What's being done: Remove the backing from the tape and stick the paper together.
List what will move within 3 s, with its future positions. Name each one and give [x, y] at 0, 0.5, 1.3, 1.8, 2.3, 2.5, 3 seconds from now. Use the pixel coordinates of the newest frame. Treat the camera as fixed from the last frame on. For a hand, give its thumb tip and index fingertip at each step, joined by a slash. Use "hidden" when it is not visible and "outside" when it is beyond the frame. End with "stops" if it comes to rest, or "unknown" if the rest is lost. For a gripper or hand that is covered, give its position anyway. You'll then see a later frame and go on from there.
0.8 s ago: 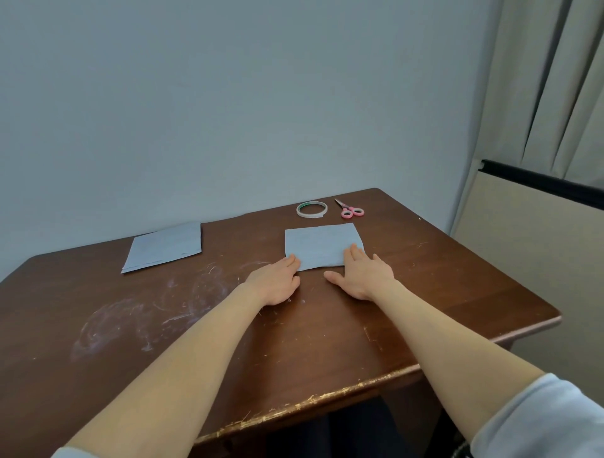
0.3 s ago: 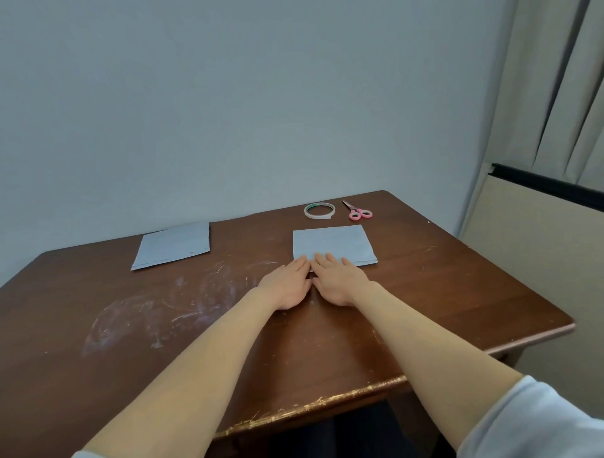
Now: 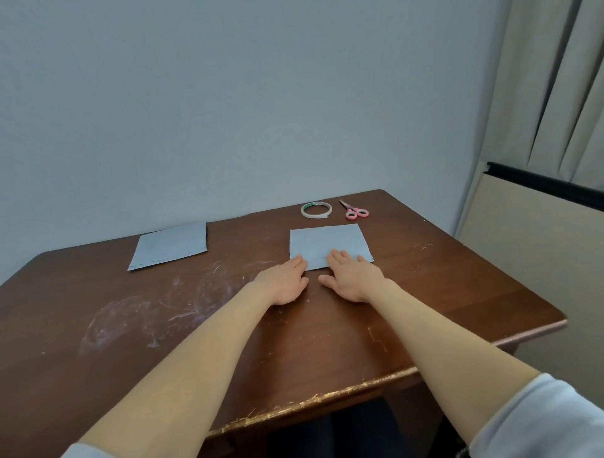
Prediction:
folded pale blue-white paper: [328, 246] [328, 246] [307, 241] [251, 228] stops
left hand: [307, 276]/[306, 256] [308, 277]/[308, 257] [307, 256]/[308, 247] [253, 242]/[250, 239] [249, 237]/[248, 232] [249, 236]/[248, 230] [310, 221]/[317, 206]
right hand: [320, 275]/[328, 251] [342, 272]/[365, 250] [318, 257]/[321, 251] [262, 238]/[265, 239] [259, 229]/[265, 239] [259, 232]/[262, 233] [348, 214]/[352, 202]

